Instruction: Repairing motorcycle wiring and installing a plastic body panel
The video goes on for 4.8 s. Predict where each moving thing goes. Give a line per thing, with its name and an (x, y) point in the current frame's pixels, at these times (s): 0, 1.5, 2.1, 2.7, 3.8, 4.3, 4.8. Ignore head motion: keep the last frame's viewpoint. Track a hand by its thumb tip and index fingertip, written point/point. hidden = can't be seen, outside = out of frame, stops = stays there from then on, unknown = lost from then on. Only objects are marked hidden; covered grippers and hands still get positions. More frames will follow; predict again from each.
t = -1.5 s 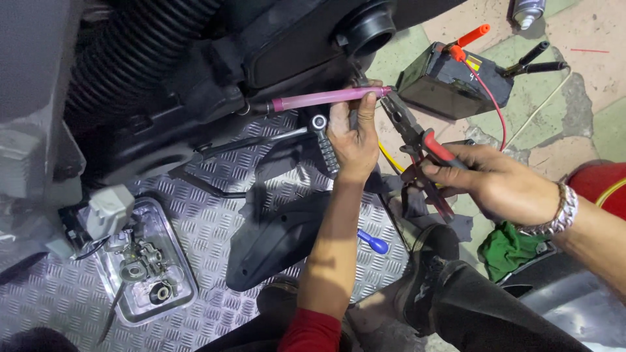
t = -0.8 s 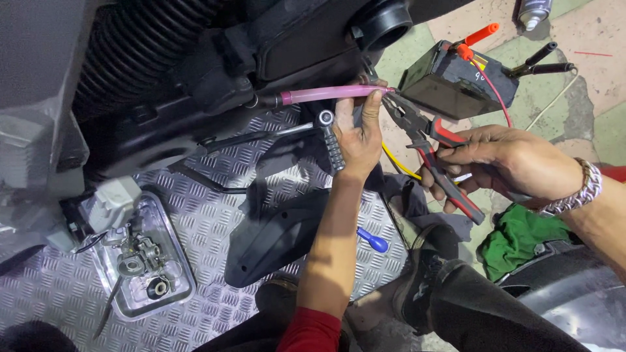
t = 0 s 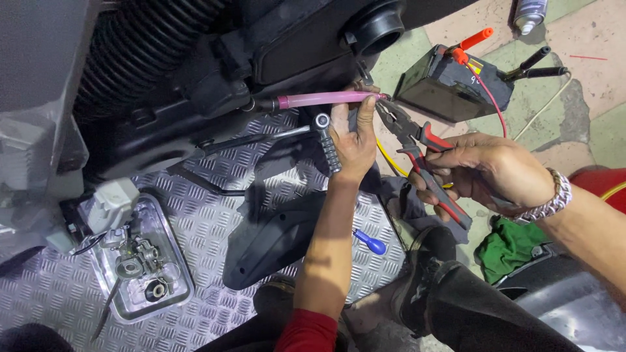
pink translucent hose: (331, 98) (329, 96) (342, 116) (359, 120) (344, 117) (365, 118) (371, 122)
red-handled pliers: (413, 142) (430, 145) (420, 102) (416, 122) (424, 100) (429, 104) (426, 112)
left hand: (370, 101)/(360, 89) (375, 99)/(361, 94) (422, 142)/(411, 128) (424, 136)/(403, 130) (408, 136)/(411, 124) (432, 134)/(425, 125) (416, 137)/(416, 125)
right hand: (428, 162)/(419, 184) (413, 169)/(408, 170) (407, 122)/(411, 123) (412, 136)/(409, 128) (416, 120)/(415, 152) (424, 126)/(419, 137) (420, 133)/(414, 138)

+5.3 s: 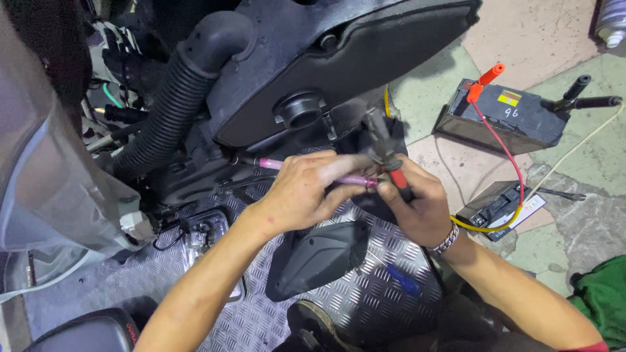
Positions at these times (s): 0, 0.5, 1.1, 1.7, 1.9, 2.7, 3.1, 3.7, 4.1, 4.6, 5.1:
pink translucent hose: (323, 174) (325, 158) (321, 159) (321, 157) (322, 157) (320, 158) stops
red-handled pliers: (389, 159) (394, 195) (385, 196) (385, 196) (386, 195) (376, 203) (387, 204) (386, 198) stops
left hand: (363, 187)/(367, 171) (357, 161)/(358, 153) (354, 159)/(356, 152) (355, 155)/(355, 146) (358, 154)/(360, 140) (363, 153)/(367, 141) (360, 153)/(365, 143) stops
right hand: (379, 182)/(374, 181) (387, 208)/(394, 216) (379, 211)/(371, 202) (380, 209)/(375, 211) (382, 211)/(379, 217) (373, 225)/(365, 231) (385, 223)/(378, 210) (381, 222)/(380, 217) (381, 222)/(379, 211) (382, 222)/(385, 217) (383, 223)/(386, 223)

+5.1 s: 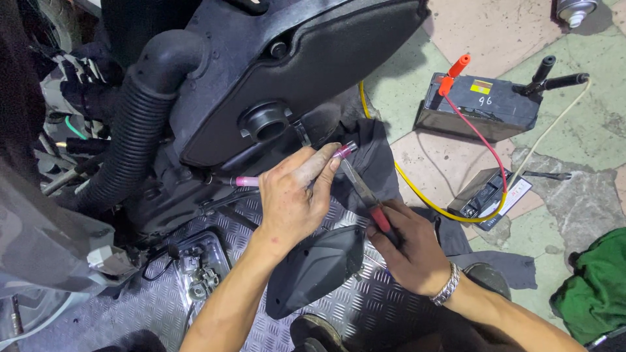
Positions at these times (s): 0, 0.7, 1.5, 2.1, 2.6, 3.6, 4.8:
pink translucent hose: (296, 172) (293, 173) (289, 189) (284, 204) (277, 209) (240, 213) (240, 213)
red-handled pliers: (371, 202) (374, 197) (384, 213) (380, 155) (376, 163) hidden (337, 297)
black rubber ring: (265, 120) (265, 120) (265, 120) (265, 120) (265, 120) (265, 120) (251, 122)
left hand: (333, 159)/(338, 145) (336, 157)/(333, 150) (344, 160)/(345, 143) (355, 181)/(348, 170) (352, 191)/(342, 178) (415, 239)/(400, 236) (250, 133)/(220, 124)
right hand: (371, 230)/(374, 229) (373, 216)/(381, 215) (375, 231)/(376, 222) (362, 171)/(363, 168) (359, 180)/(360, 174) (385, 224)/(394, 218) (271, 130)/(269, 102)

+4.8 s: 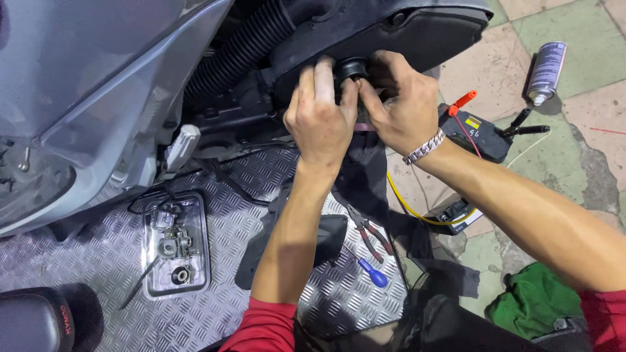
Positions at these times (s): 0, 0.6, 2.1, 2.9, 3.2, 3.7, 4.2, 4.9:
black rubber ring: (351, 70) (350, 75) (403, 176) hidden hidden (353, 193) stops
dark foam air filter pad with a hole: (416, 41) (416, 41) (416, 41) (416, 41) (416, 41) (416, 41) (416, 41) (379, 57)
left hand: (345, 79)/(330, 63) (343, 84)/(333, 68) (389, 176)/(384, 168) (391, 185)/(382, 177) (397, 191)/(387, 184) (401, 197)/(393, 185) (407, 202)/(398, 193) (405, 203)/(395, 195)
right hand: (363, 82)/(372, 59) (363, 82)/(373, 58) (399, 178)/(422, 177) (403, 55)/(413, 19) (398, 58)/(409, 12) (408, 36)/(406, 37) (399, 70)/(414, 19) (393, 84)/(413, 40)

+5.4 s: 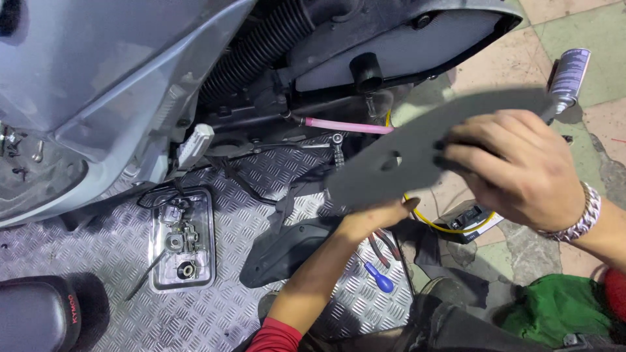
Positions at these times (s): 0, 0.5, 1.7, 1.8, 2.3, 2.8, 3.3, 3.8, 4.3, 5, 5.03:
dark foam air filter pad with a hole: (430, 149) (484, 156) (458, 159) (461, 164) (482, 161) (483, 166) (538, 243) (625, 282) outside outside outside
left hand: (416, 201)/(412, 183) (405, 169)/(412, 146) (444, 171)/(436, 171) (449, 177)/(446, 169) (447, 180)/(431, 152) (458, 191)/(455, 171) (515, 256)/(496, 246) (578, 286)/(565, 269) outside/(577, 351) outside outside
right hand: (455, 165)/(448, 149) (510, 194)/(499, 192) (456, 218)/(478, 137) (457, 222)/(471, 141) (490, 196)/(475, 187) (500, 210)/(483, 183) outside outside outside outside outside

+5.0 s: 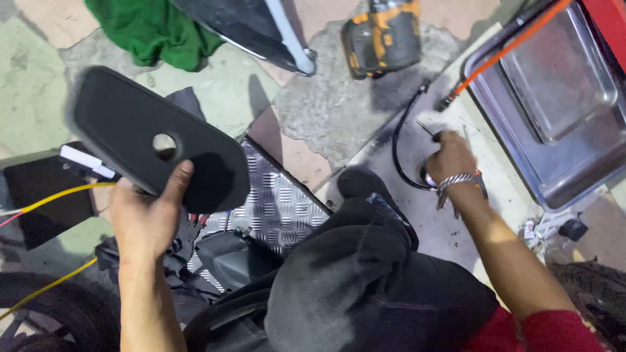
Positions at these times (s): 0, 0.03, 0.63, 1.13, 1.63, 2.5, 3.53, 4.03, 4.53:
dark foam air filter pad with a hole: (159, 142) (175, 143) (175, 178) (200, 167) (208, 183) (219, 183) stops
metal air blow gun: (432, 135) (432, 135) (432, 135) (432, 135) (399, 174) (245, 194) (317, 168) (335, 159) (296, 222)
orange air hose: (499, 54) (499, 54) (499, 54) (499, 54) (499, 54) (477, 70) (548, 38) outside (454, 96)
left hand: (189, 168)/(181, 171) (201, 170)/(195, 171) (197, 199)/(188, 203) (219, 194)/(207, 190) (210, 194)/(206, 188) (350, 172)/(346, 168) (306, 181)/(316, 172) (326, 174)/(337, 165) (297, 256)/(277, 225)
right hand: (438, 158)/(434, 143) (447, 158)/(447, 141) (456, 193)/(468, 187) (453, 179)/(462, 179) (444, 163)/(453, 164) (442, 127)/(424, 96) (404, 164)/(392, 132) (521, 67)/(509, 19) (438, 86)/outside

